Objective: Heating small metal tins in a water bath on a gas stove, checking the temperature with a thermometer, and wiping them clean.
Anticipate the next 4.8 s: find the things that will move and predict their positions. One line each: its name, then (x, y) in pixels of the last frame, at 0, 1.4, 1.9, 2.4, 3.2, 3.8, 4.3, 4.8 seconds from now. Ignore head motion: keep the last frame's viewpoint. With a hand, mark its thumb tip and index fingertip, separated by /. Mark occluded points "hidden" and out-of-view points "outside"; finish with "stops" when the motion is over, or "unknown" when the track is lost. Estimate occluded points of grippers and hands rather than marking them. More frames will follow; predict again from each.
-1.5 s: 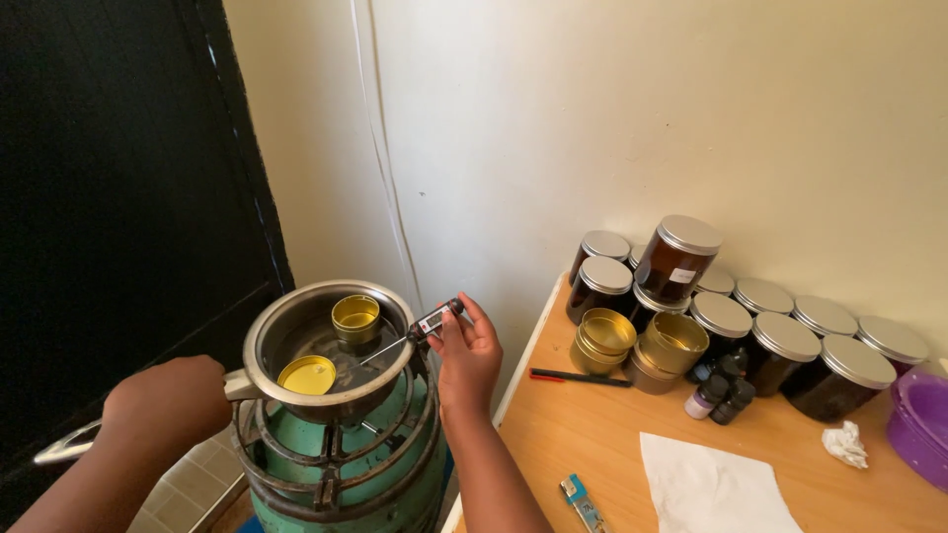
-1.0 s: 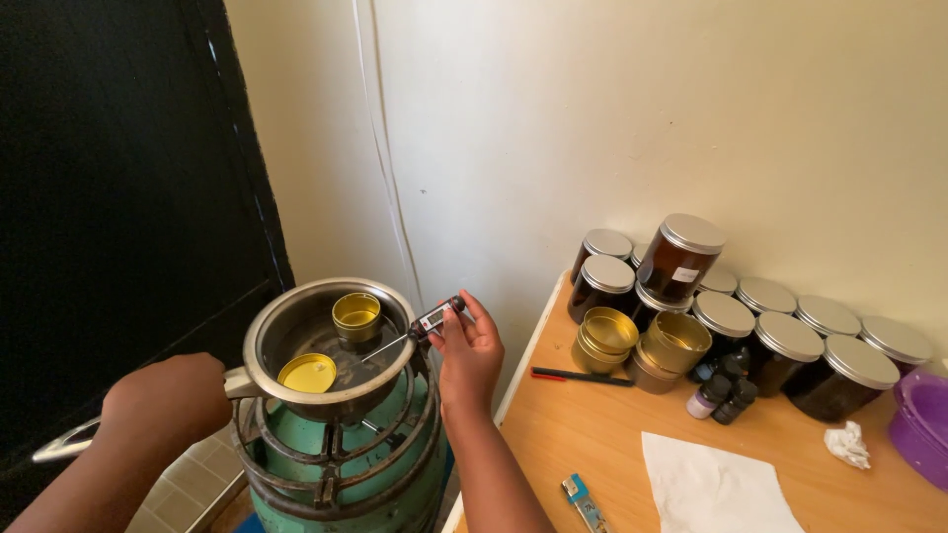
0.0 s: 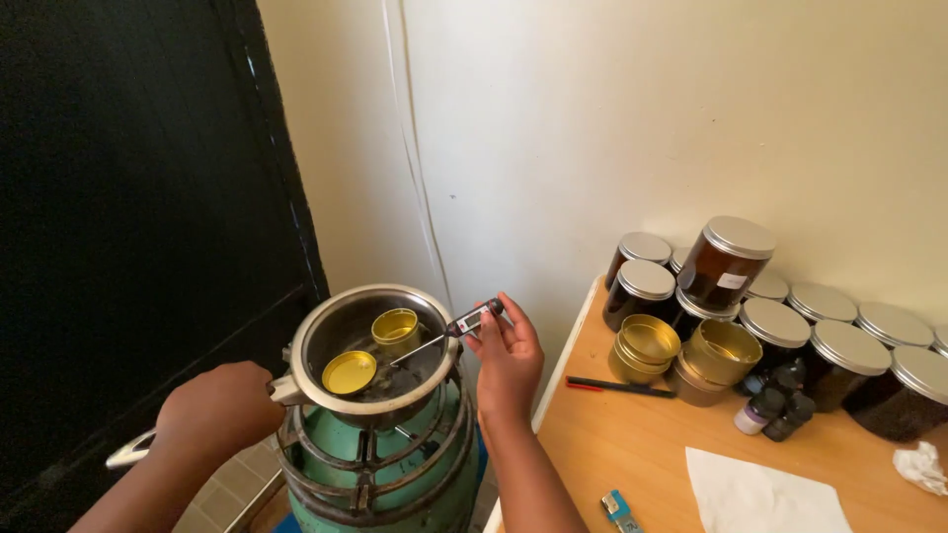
left hand: (266, 407)/(265, 424) (250, 425)/(251, 438) (254, 416)/(254, 433) (253, 418)/(251, 436) (245, 417)/(253, 432) (246, 419)/(255, 434) stops

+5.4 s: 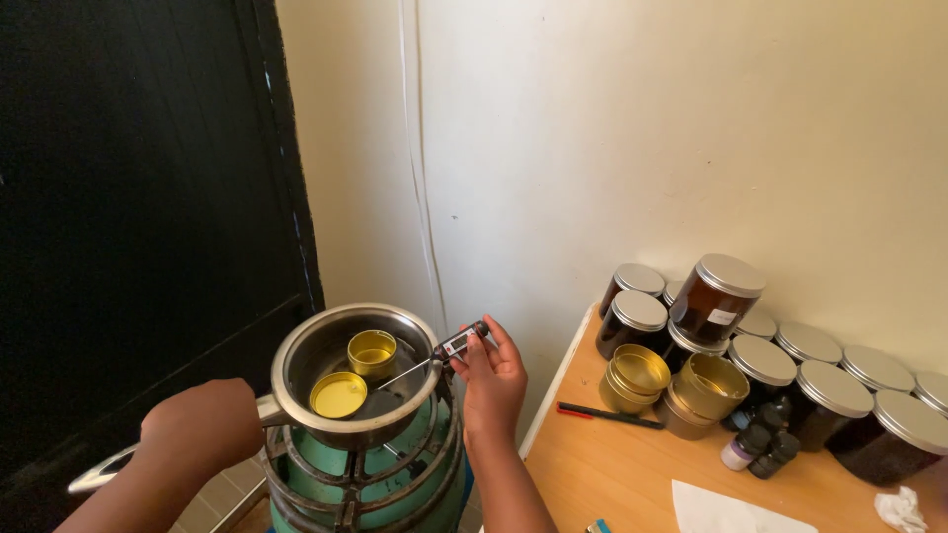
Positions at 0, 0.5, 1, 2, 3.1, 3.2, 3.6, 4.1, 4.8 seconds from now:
left hand: (230, 434)/(241, 446) (233, 433)/(238, 453) (231, 435)/(231, 461) (232, 436)/(233, 455) (231, 437)/(233, 462) (233, 431)/(231, 461) (234, 437)/(233, 457) (247, 436)/(233, 472) (231, 435)/(228, 472)

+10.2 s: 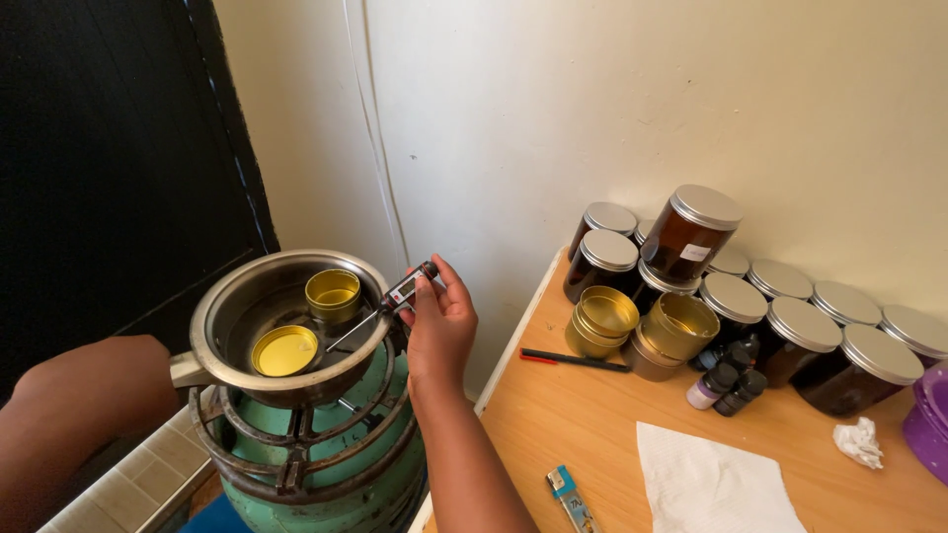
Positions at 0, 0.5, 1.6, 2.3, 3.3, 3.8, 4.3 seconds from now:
digital probe thermometer: (404, 290) (405, 290) (414, 290) (496, 335) (652, 449) (659, 457) (659, 457)
small crumpled tissue ball: (858, 441) (858, 441) (858, 441) (858, 441) (858, 441) (858, 441) (834, 438)
left hand: (147, 398)/(148, 432) (147, 399)/(147, 431) (156, 394)/(153, 406) (257, 390)/(206, 341) (536, 452)/(542, 422) (544, 455)/(550, 428) (545, 457)/(548, 427)
right hand: (425, 283)/(433, 259) (425, 282)/(433, 258) (435, 285)/(450, 263) (523, 338)/(553, 328) (661, 454)/(657, 440) (802, 422)/(807, 402) (848, 450)/(822, 423)

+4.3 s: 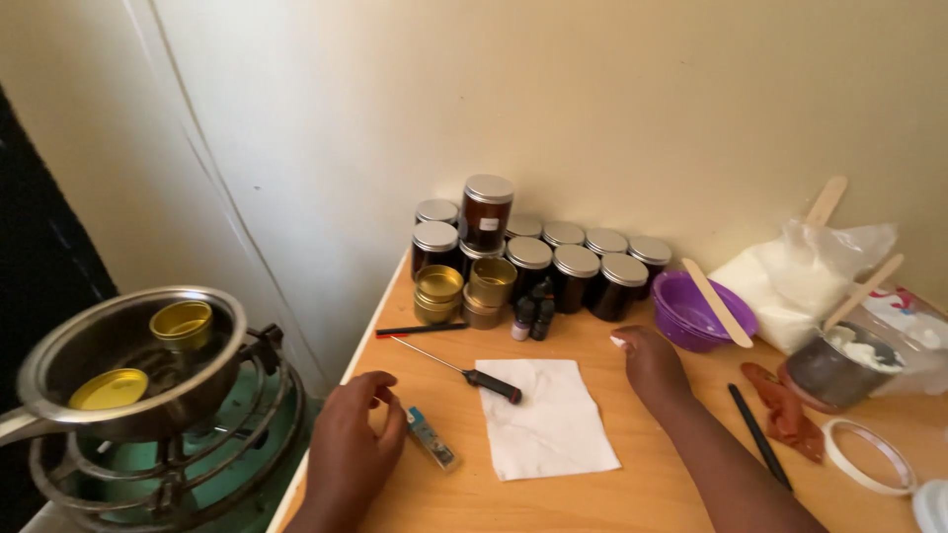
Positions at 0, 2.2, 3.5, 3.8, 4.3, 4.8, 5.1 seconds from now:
creased white tissue: hidden (941, 392) (477, 407) (486, 410) (544, 428) (544, 417) (543, 419)
small crumpled tissue ball: (619, 341) (644, 356) stops
left hand: (395, 407)/(395, 383) (392, 389)/(390, 376) (471, 385)/(468, 373) (476, 387)/(475, 380) (511, 443)/(535, 387) (493, 423)/(491, 354) (493, 391)/(499, 420)
right hand: (630, 346)/(614, 333) (913, 394)/(909, 382) (492, 386)/(481, 370) (502, 386)/(499, 372) (565, 408)/(551, 406) (571, 415)/(564, 402) (570, 417)/(557, 392)

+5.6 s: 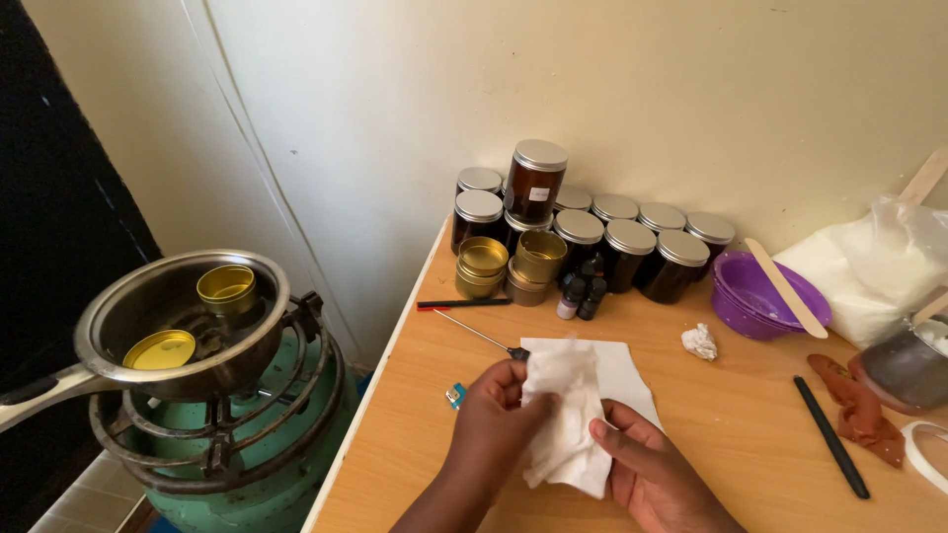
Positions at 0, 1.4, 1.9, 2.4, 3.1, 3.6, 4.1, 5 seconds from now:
shallow gold tin lid: (160, 351) (160, 351) (160, 351) (160, 351) (160, 355) (172, 338) (216, 282) (571, 393)
creased white tissue: (564, 417) (575, 419) (418, 363) (320, 390) (310, 397) (311, 398) (314, 382) (541, 405)
left hand: (556, 401)/(546, 388) (546, 394)/(549, 390) (219, 305)/(220, 307) (160, 327)/(176, 328) (176, 329)/(186, 335) (176, 317)/(172, 324) (226, 264)/(213, 259) (550, 374)/(520, 357)
right hand: (594, 423)/(578, 407) (589, 417)/(590, 409) (439, 352)/(438, 341) (340, 373)/(345, 372) (331, 377)/(336, 375) (332, 378)/(336, 378) (335, 361)/(338, 363) (599, 378)/(567, 372)

